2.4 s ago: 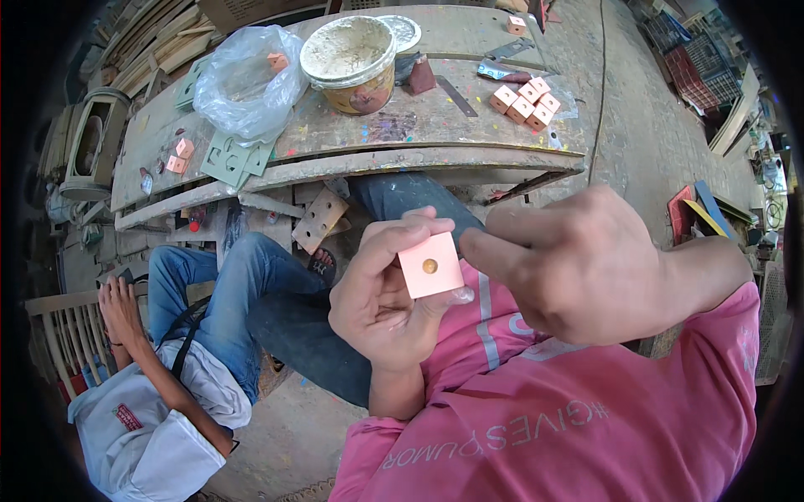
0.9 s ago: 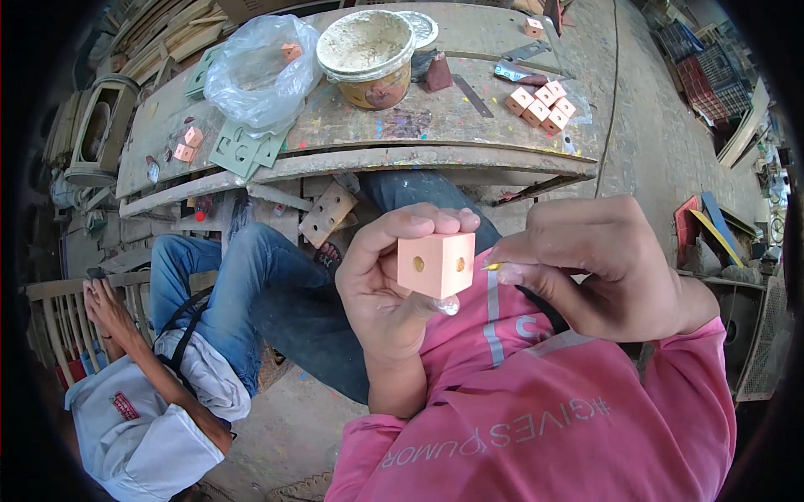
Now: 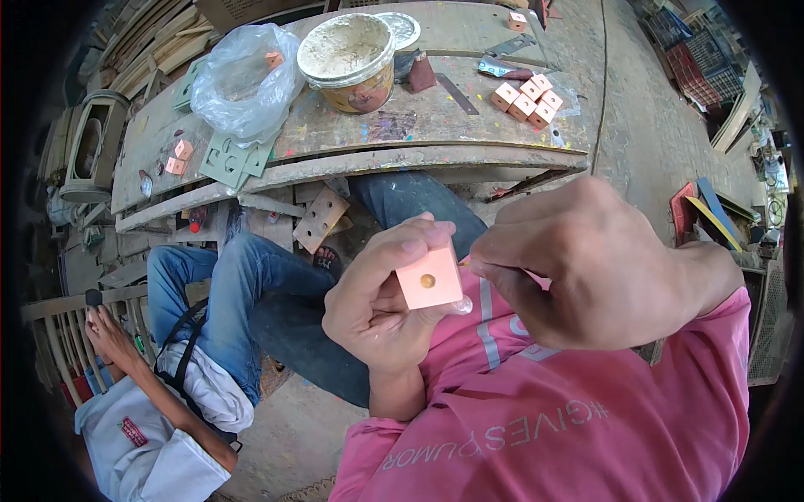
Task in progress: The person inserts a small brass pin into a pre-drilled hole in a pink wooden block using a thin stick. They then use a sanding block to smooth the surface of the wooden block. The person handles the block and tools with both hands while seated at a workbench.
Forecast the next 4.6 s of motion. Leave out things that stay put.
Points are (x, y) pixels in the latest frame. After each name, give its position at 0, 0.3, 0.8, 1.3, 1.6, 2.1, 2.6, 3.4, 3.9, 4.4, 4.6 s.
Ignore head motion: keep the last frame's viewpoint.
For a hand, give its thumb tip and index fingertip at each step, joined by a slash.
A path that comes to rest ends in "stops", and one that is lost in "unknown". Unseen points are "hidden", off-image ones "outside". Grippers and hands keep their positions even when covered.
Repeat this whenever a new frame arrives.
pink wooden block with holes: (428, 275) (422, 261) (417, 257) (427, 259) (422, 272) (408, 275) (417, 271) (422, 274) (422, 267) (449, 283) (431, 271)
thin yellow stick: (466, 261) (460, 258) (455, 250) (459, 258) (461, 273) (459, 278) (458, 261) (460, 263) (469, 268) (466, 259) (465, 256)
left hand: (474, 298)/(415, 239) (457, 293)/(404, 220) (427, 287)/(407, 212) (453, 282)/(413, 219) (447, 297)/(405, 228) (422, 310)/(391, 226) (453, 315)/(398, 234) (453, 309)/(413, 256) (449, 305)/(405, 253) (471, 283)/(437, 264) (454, 280)/(418, 241)
right hand: (529, 264)/(500, 258) (520, 272)/(491, 249) (517, 272)/(481, 235) (532, 287)/(504, 248) (519, 277)/(500, 268) (512, 276)/(479, 272) (517, 269)/(493, 258) (509, 273)/(484, 254) (512, 271)/(492, 266) (522, 260)/(503, 261) (517, 262)/(500, 251)

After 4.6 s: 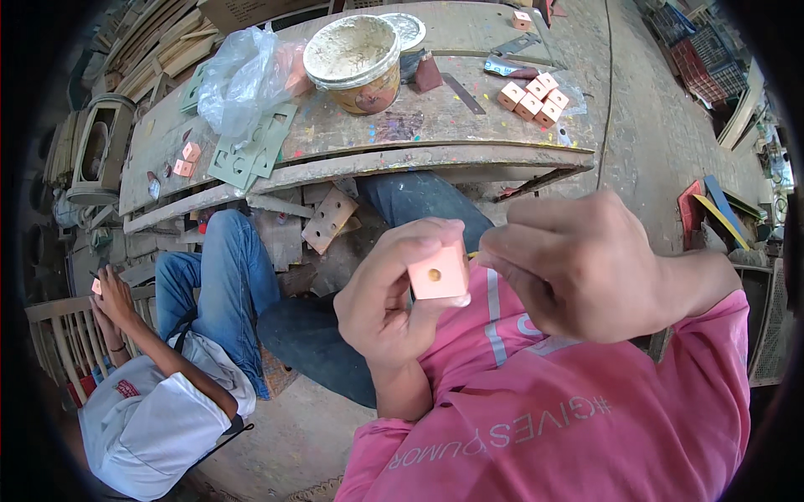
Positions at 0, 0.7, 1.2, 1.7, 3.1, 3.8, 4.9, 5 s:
pink wooden block with holes: (438, 270) (427, 270) (428, 274) (403, 255) (430, 252) (412, 260) (422, 264) (424, 263)
thin yellow stick: (472, 255) (470, 203) (502, 197) (506, 207) (483, 234) (522, 157) (452, 261) (453, 260)
left hand: (462, 278)/(426, 240) (414, 302)/(422, 225) (417, 323)/(412, 218) (400, 294)/(375, 253) (444, 256)/(382, 234) (401, 288)/(395, 208) (440, 314)/(412, 223) (446, 309)/(413, 222)
right hand: (524, 261)/(507, 250) (450, 239)/(453, 158) (477, 235)/(476, 187) (500, 229)/(492, 203) (503, 261)/(487, 230) (523, 179)/(517, 155) (505, 266)/(473, 247) (506, 264)/(476, 246)

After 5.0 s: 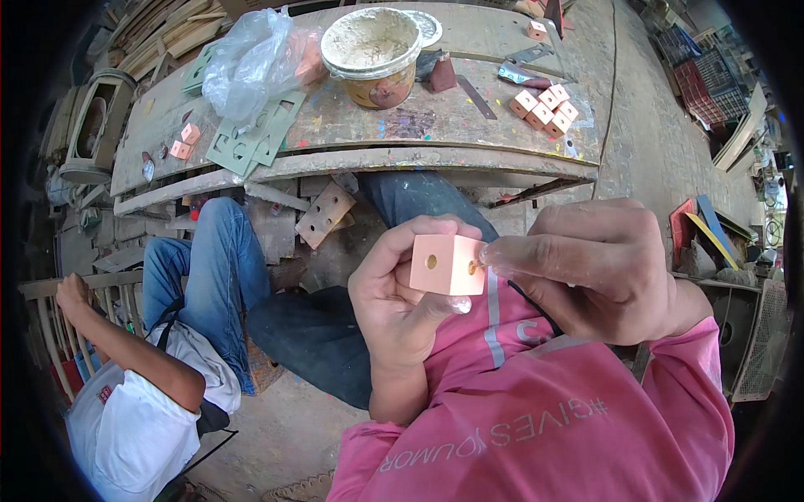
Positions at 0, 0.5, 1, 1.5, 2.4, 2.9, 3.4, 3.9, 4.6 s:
pink wooden block with holes: (447, 265) (445, 267) (434, 269) (442, 263) (449, 268) (455, 280) (460, 270) (453, 255) (439, 259)
thin yellow stick: (477, 264) hidden hidden hidden (485, 266) (475, 285) (477, 265) (510, 232) (541, 199)
left hand: (470, 313)/(436, 222) (477, 288)/(434, 225) (431, 297)/(424, 224) (471, 295)/(436, 228) (478, 294)/(440, 223) (425, 285)/(468, 248) (421, 258)/(479, 252) (408, 242)/(468, 233) (395, 251)/(432, 221)
right hand: (527, 270)/(504, 251) (531, 275)/(502, 246) (529, 270)/(505, 244) (537, 278)/(501, 246) (521, 267)/(509, 258) (524, 285)/(515, 262) (526, 274)/(514, 248) (502, 265)/(494, 225) (526, 223)/(519, 195)

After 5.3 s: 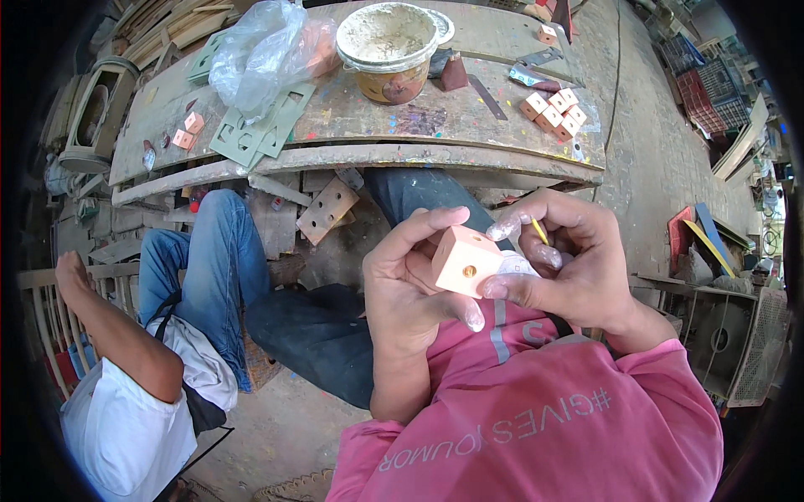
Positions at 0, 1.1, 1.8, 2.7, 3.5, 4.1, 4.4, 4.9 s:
pink wooden block with holes: (465, 261) (484, 278) (459, 278) (491, 284) (477, 275) (483, 286) (491, 284) (496, 271)
left hand: (476, 326)/(444, 203) (491, 271)/(481, 261) (489, 281)/(432, 256) (499, 278)/(492, 268) (490, 270)/(463, 266) (495, 280)/(483, 284) (499, 270)/(488, 274) (503, 262)/(496, 257)
right hand: (494, 289)/(503, 240) (560, 285)/(536, 275) (553, 272)/(514, 269) (560, 295)/(530, 266) (544, 281)/(526, 277) (546, 289)/(524, 277) (545, 285)/(526, 282) (564, 282)/(543, 268)

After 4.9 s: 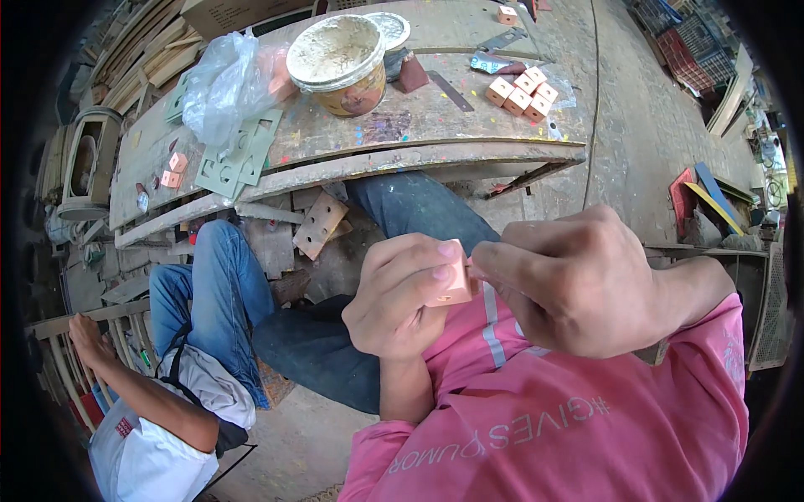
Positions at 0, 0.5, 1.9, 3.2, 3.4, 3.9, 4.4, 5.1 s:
pink wooden block with holes: (452, 275) (436, 278) (427, 283) (437, 298) (443, 293) (442, 277) (446, 285) (459, 298)
thin yellow stick: hidden (456, 271) (460, 214) hidden hidden hidden (504, 255) hidden
left hand: (463, 263)/(444, 262) (460, 277)/(418, 266) (446, 281)/(400, 260) (475, 296)/(431, 287) (468, 281)/(437, 277) (488, 293)/(410, 246) (476, 278)/(434, 253) (462, 280)/(455, 248)
right hand: (530, 277)/(501, 265) (507, 268)/(487, 269) (443, 273)/(443, 180) (505, 293)/(477, 279) (517, 292)/(480, 277) (500, 201)/(488, 207) (485, 289)/(483, 250) (516, 291)/(487, 267)

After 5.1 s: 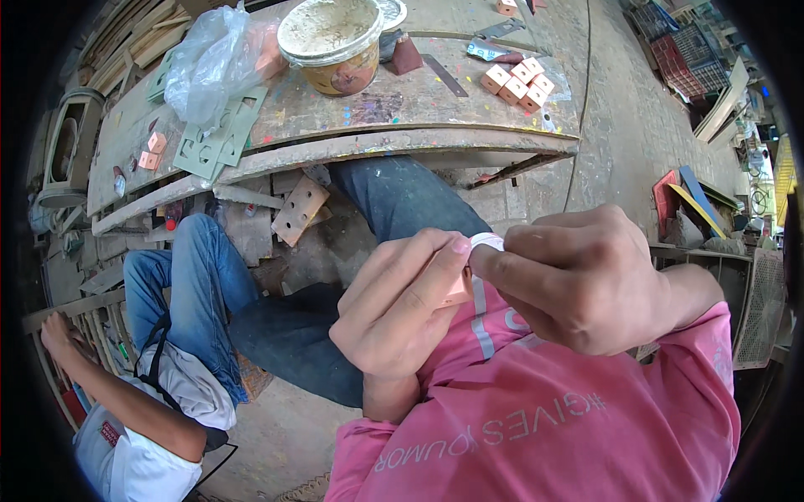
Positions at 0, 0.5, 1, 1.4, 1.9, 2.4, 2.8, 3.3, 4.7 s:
pink wooden block with holes: (459, 289) (457, 283) (443, 262) (430, 277) (440, 273) (423, 264) (429, 264) (429, 256) (422, 241)
thin yellow stick: hidden hidden (508, 240) (509, 234) (511, 226) (512, 218) (527, 156) hidden (498, 173)
left hand: (460, 270)/(458, 235) (460, 260)/(457, 238) (471, 299)/(441, 215) (452, 318)/(428, 230) (469, 287)/(432, 229) (442, 301)/(416, 220) (426, 302)/(435, 213) (451, 291)/(421, 207) (390, 278)/(427, 185)
right hand: (518, 283)/(491, 256) (497, 282)/(483, 261) (483, 281)/(474, 226) (526, 268)/(505, 254) (539, 278)/(498, 244) (497, 271)/(487, 211) (501, 190)/(505, 137) (515, 259)/(492, 241) (473, 207)/(487, 114)

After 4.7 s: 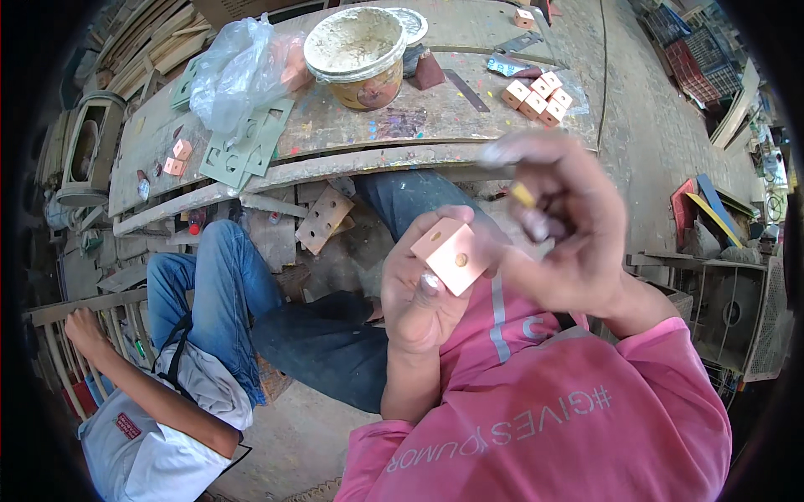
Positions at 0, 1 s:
pink wooden block with holes: (451, 255) (458, 231)
left hand: (422, 290)/(456, 202) (414, 243)/(440, 188)
right hand: (499, 225)/(514, 140) (485, 262)/(498, 190)

